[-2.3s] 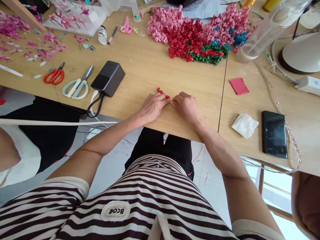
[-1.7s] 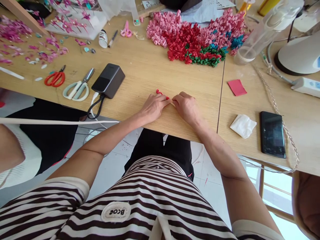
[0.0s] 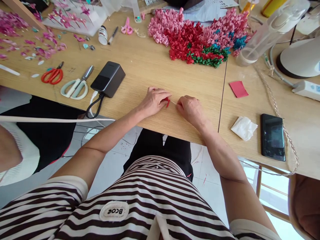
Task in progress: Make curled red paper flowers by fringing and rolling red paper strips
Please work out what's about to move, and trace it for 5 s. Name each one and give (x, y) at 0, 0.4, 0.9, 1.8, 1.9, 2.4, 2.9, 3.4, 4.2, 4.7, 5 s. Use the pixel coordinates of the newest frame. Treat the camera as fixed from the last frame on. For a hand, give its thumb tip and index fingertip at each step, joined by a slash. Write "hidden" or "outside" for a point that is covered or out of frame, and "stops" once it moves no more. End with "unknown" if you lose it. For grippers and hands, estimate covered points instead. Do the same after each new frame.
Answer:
thin wooden stick: (174, 103) (172, 105) (169, 110) (169, 111) (169, 111) (170, 111) (170, 111) (170, 108) (174, 107) (174, 104) (174, 104)
left hand: (167, 100)/(172, 98) (166, 100)/(173, 96) (164, 112)/(166, 113) (165, 108)/(166, 110) (165, 108)/(167, 110) (165, 108)/(166, 111) (165, 109)/(167, 111) (165, 107)/(170, 104) (167, 106)/(171, 105) (167, 104)/(169, 107) (167, 104)/(169, 108)
right hand: (180, 103)/(178, 105) (178, 105)/(175, 107) (174, 108)/(171, 112) (174, 109)/(172, 113) (174, 110)/(172, 113) (174, 109)/(172, 113) (174, 109)/(172, 113) (174, 107)/(171, 110) (177, 102)/(173, 103) stops

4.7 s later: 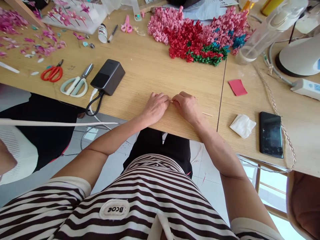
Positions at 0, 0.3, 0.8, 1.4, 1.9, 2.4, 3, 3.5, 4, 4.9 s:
curled red paper strip: (170, 101) (171, 100) (166, 101) (165, 101) (159, 98) (159, 98) (158, 99) stops
thin wooden stick: (173, 103) (173, 102) (173, 103) (173, 103) (169, 106) (169, 109) (168, 110) (168, 111) stops
left hand: (167, 103)/(169, 106) (167, 103)/(169, 106) (165, 100)/(169, 99) (166, 99)/(169, 101) (163, 110)/(166, 111) (163, 108)/(166, 108) (163, 108)/(166, 110) (163, 109)/(166, 111) (162, 113)/(165, 115) (160, 114)/(163, 114)
right hand: (175, 99)/(172, 102) (176, 100)/(173, 101) (178, 102)/(176, 104) (181, 103)/(178, 104) (176, 107)/(172, 109) (174, 108)/(172, 112) (173, 109)/(172, 113) (167, 107)/(165, 109) (167, 107)/(166, 110) (173, 112)/(172, 116)

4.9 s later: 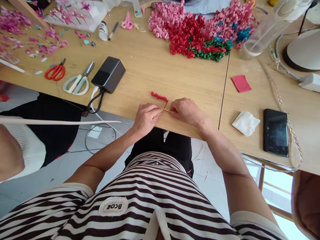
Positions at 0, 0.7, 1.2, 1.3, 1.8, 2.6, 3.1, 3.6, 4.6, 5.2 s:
curled red paper strip: (161, 97) (161, 97) (161, 97) (161, 97) (160, 97) (159, 98) (158, 98) (158, 97) (165, 101) (170, 93)
thin wooden stick: (167, 110) (167, 110) (167, 111) (168, 110) (168, 111) (168, 108) (170, 105) (173, 105) (172, 104) (182, 108)
left hand: (161, 111)/(163, 111) (161, 113)/(164, 112) (161, 114)/(164, 113) (161, 114)/(165, 112) (162, 112)/(165, 111) (163, 111)/(165, 108) (165, 110)/(169, 104) (166, 106)/(170, 102) (165, 102)/(166, 102) (167, 94)/(171, 92)
right hand: (174, 109)/(173, 113) (173, 109)/(172, 112) (173, 109)/(172, 112) (173, 109)/(172, 112) (173, 109)/(171, 112) (171, 106)/(171, 110) (173, 103)/(172, 107) (176, 99)/(174, 102) (176, 105)/(176, 106) (171, 97)/(170, 94)

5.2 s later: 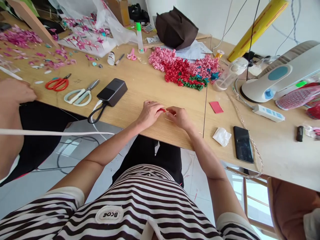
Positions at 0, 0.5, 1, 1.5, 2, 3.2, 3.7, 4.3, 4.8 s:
curled red paper strip: (164, 110) (179, 87) (174, 93) (176, 97) (174, 99) (175, 100) (174, 103) (175, 101) (176, 101)
thin wooden stick: (173, 123) (179, 125) stops
left hand: (162, 111)/(165, 110) (178, 87)/(180, 79) (173, 85)/(171, 90) (178, 95)/(177, 98) (178, 94)/(175, 96) (177, 95)/(175, 98) (177, 99)/(175, 102) (177, 96)/(176, 100) (179, 99)/(177, 102)
right hand: (165, 113)/(164, 111) (179, 91)/(180, 98) (178, 96)/(178, 101) (176, 96)/(176, 98) (177, 98)/(175, 100) (177, 99)/(175, 101) (175, 99)/(175, 103) stops

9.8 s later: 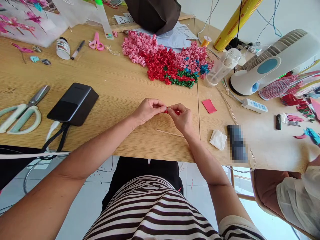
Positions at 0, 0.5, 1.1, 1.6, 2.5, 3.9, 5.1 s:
left hand: (171, 109)/(167, 109) (170, 108)/(166, 109) (169, 114)/(166, 114) (168, 104)/(165, 104) (168, 110)/(166, 111) (167, 103)/(164, 104) (169, 107)/(167, 107)

